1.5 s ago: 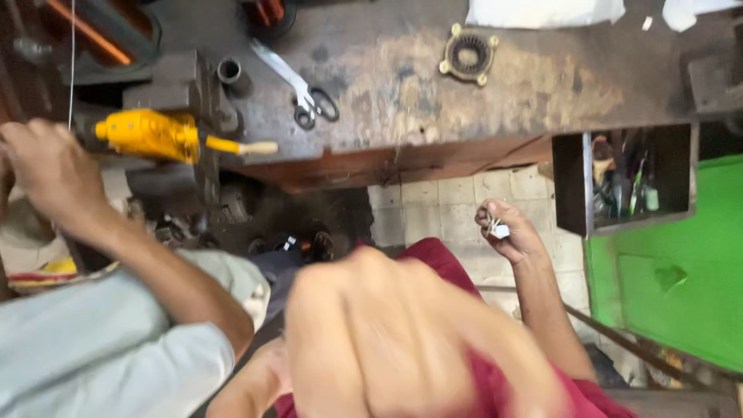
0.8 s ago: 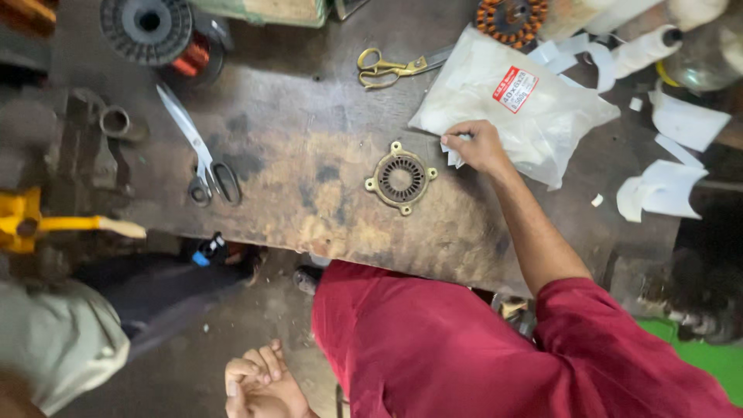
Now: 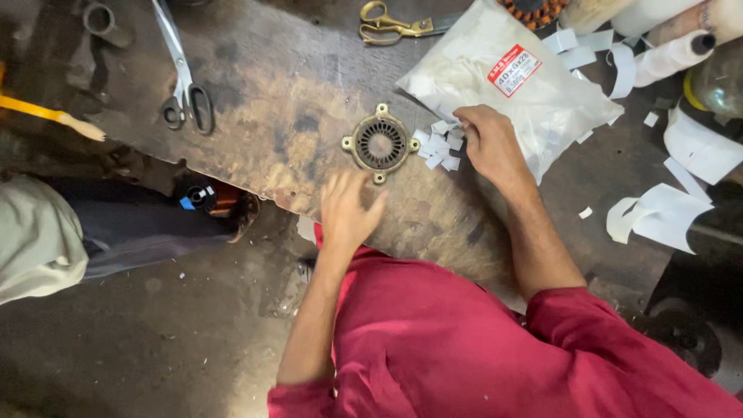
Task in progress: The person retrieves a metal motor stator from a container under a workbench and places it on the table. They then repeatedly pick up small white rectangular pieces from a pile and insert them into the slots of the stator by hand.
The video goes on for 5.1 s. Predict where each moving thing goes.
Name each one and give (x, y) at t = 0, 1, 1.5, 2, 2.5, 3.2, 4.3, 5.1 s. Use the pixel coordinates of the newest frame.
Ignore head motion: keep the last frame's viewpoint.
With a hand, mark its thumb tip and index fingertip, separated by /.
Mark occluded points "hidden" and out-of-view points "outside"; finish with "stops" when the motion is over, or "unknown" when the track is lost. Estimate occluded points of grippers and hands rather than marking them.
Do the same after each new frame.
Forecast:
round metal motor stator: (381, 144) (358, 162) (348, 168) (346, 193) (346, 201) (343, 200) (344, 198) (376, 221)
small white insulation piece: hidden (546, 166) (511, 200) (364, 207) (356, 211) (357, 206) (357, 208) hidden
left hand: (384, 192)/(370, 175) (360, 173)/(359, 176) (341, 184)/(331, 158) (333, 200)/(330, 180) (335, 213)/(330, 190) (327, 214)/(325, 189) (334, 216)/(327, 193) (380, 248)/(344, 200)
right hand: (468, 122)/(459, 110) (555, 171)/(561, 163) (517, 199)/(514, 189) (370, 214)/(370, 205) (367, 211)/(368, 210) (363, 206)/(367, 206) (365, 207)/(370, 189) (384, 220)/(383, 193)

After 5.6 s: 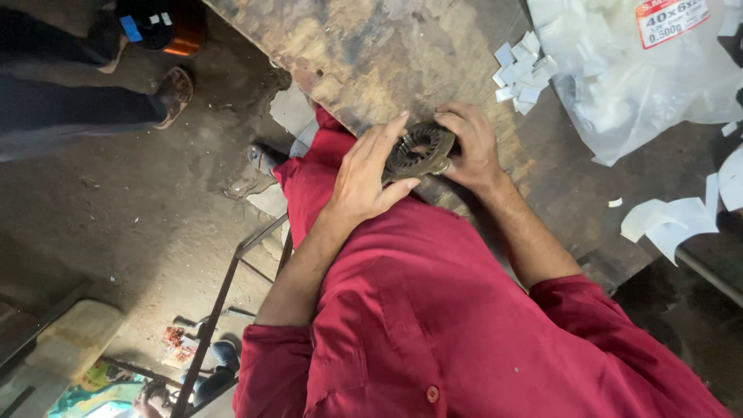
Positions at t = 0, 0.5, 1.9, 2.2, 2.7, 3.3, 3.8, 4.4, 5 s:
round metal motor stator: (419, 152) (422, 140) (413, 107) (417, 106) (413, 86) (419, 86) (420, 83) (428, 95) (439, 97)
small white insulation piece: hidden hidden (417, 136) (417, 128) (420, 114) (420, 110) (421, 110) hidden hidden
left hand: (416, 182)/(402, 112) (413, 173)/(406, 111) (401, 132)/(399, 93) (404, 131)/(400, 93) (397, 90)/(390, 55) (406, 92)/(400, 57) (406, 93)/(401, 59) (417, 113)/(417, 72) (437, 117)/(439, 75)
right hand: (417, 151)/(440, 117) (445, 134)/(459, 90) (425, 145)/(426, 135) (426, 135)/(426, 132) (429, 118)/(435, 116) (424, 115)/(428, 108) (429, 113)/(436, 103) (463, 89)/(481, 79) (541, 57)/(545, 44)

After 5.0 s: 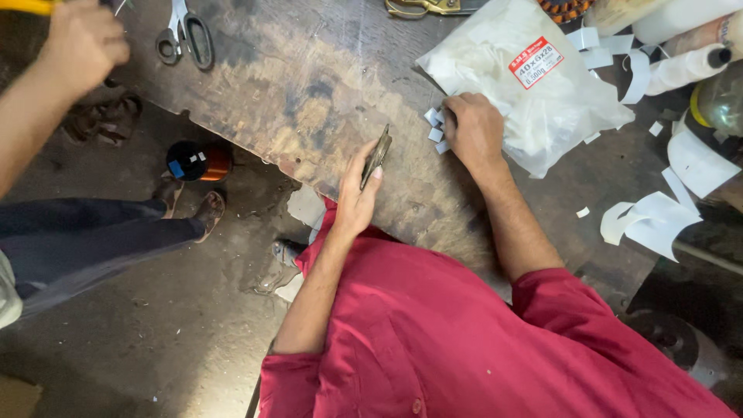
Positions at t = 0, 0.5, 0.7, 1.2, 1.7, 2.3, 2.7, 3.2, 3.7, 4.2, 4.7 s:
round metal motor stator: (376, 157) (364, 165) (365, 163) (361, 161) (361, 157) (360, 161) (357, 165) (359, 167) (359, 168) (358, 168) (371, 180)
small white insulation piece: hidden hidden hidden (449, 129) (382, 174) (375, 180) (372, 183) (372, 183) (374, 183) (370, 182) hidden
left hand: (378, 170)/(373, 142) (365, 173)/(358, 148) (364, 171)/(358, 146) (359, 167)/(354, 145) (357, 166)/(351, 143) (356, 167)/(349, 144) (350, 169)/(346, 146) (354, 175)/(348, 152) (353, 176)/(347, 152) (352, 177)/(347, 154) (372, 194)/(367, 164)
right hand: (447, 114)/(445, 105) (436, 142)/(438, 133) (444, 138)/(443, 129) (447, 129)/(453, 119) (389, 181)/(388, 171) (384, 180)/(387, 178) (381, 180)/(387, 181) (378, 182)/(382, 183) (383, 190)/(380, 182) (378, 181)/(383, 165) (375, 173)/(371, 139)

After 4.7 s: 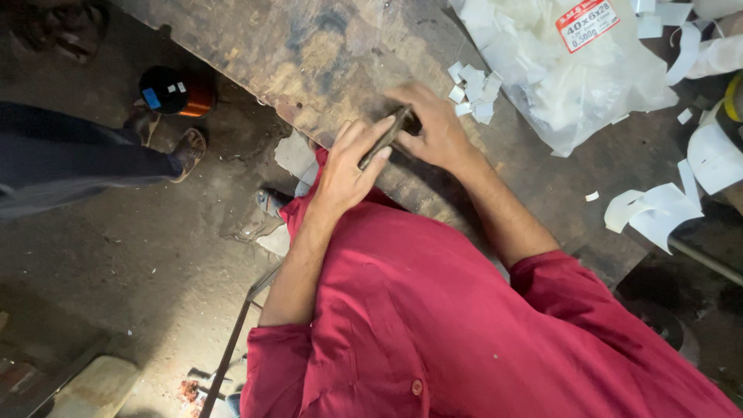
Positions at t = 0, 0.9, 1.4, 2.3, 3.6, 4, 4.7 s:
round metal motor stator: (385, 137) (388, 141) (384, 138) (376, 118) stops
small white insulation piece: hidden hidden hidden (472, 70) (392, 131) (385, 135) (387, 140)
left hand: (385, 154)/(384, 118) (372, 149)/(367, 121) (378, 147)/(369, 115) (388, 141)/(375, 123) (372, 118)/(372, 89) (366, 117)/(366, 89) (370, 125)/(369, 96)
right hand: (390, 130)/(393, 89) (387, 130)/(398, 117) (394, 134)/(398, 106) (471, 86)/(469, 76) (399, 136)/(402, 136) (395, 136)/(400, 137) (394, 147)/(395, 139)

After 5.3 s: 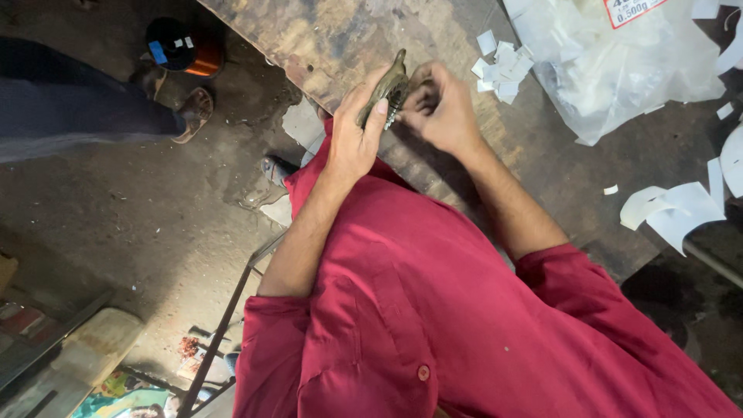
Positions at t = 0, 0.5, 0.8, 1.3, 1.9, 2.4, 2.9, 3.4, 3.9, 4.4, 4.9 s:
round metal motor stator: (387, 92) (403, 90) (410, 82) (400, 85) (392, 84) (393, 85) (392, 83) (390, 83) (393, 84) stops
small white insulation piece: hidden hidden (483, 42) (484, 66) (404, 113) (401, 114) stops
left hand: (383, 103)/(384, 68) (400, 102)/(405, 65) (412, 90)/(415, 53) (400, 89)/(403, 56) (386, 81)/(387, 56) (388, 83)/(390, 56) (385, 74)/(387, 50) (383, 76)/(387, 52) (386, 76)/(390, 51) (386, 77)/(389, 55) (392, 81)/(395, 55)
right hand: (403, 112)/(416, 86) (483, 57)/(484, 51) (484, 53)/(491, 31) (485, 73)/(486, 60) (407, 127)/(412, 107) (406, 120)/(407, 113) (408, 113)/(413, 114) (401, 108)/(405, 112) (405, 121)/(405, 112) (404, 114)/(414, 96) (406, 111)/(415, 79)

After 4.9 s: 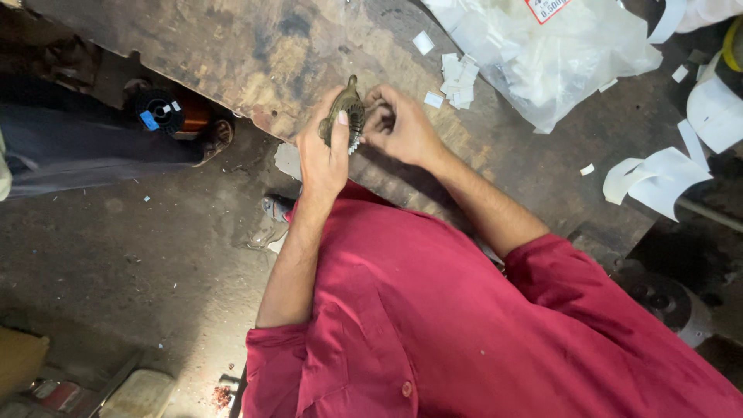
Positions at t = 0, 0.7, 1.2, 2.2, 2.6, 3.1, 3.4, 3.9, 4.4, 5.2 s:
round metal motor stator: (346, 115) (360, 111) (349, 112) (342, 117) (343, 121) (338, 120) (344, 120) (343, 121) (341, 122) (355, 132)
small white insulation piece: hidden hidden (464, 95) (364, 138) (361, 139) (355, 137) (357, 138) (356, 136) (354, 137) hidden
left hand: (341, 113)/(340, 89) (361, 114)/(360, 86) (344, 113)/(343, 83) (339, 118)/(335, 92) (337, 118)/(335, 92) (330, 118)/(332, 92) (337, 121)/(336, 94) (335, 122)/(337, 97) (334, 123)/(334, 96) (366, 152)/(337, 104)
right hand: (367, 135)/(368, 104) (473, 93)/(479, 76) (467, 99)/(470, 85) (371, 146)/(373, 137) (369, 141)/(373, 140) (361, 138)/(367, 140) (362, 145)/(363, 140) (362, 148)/(362, 139) (364, 142)/(366, 122) (370, 132)/(368, 93)

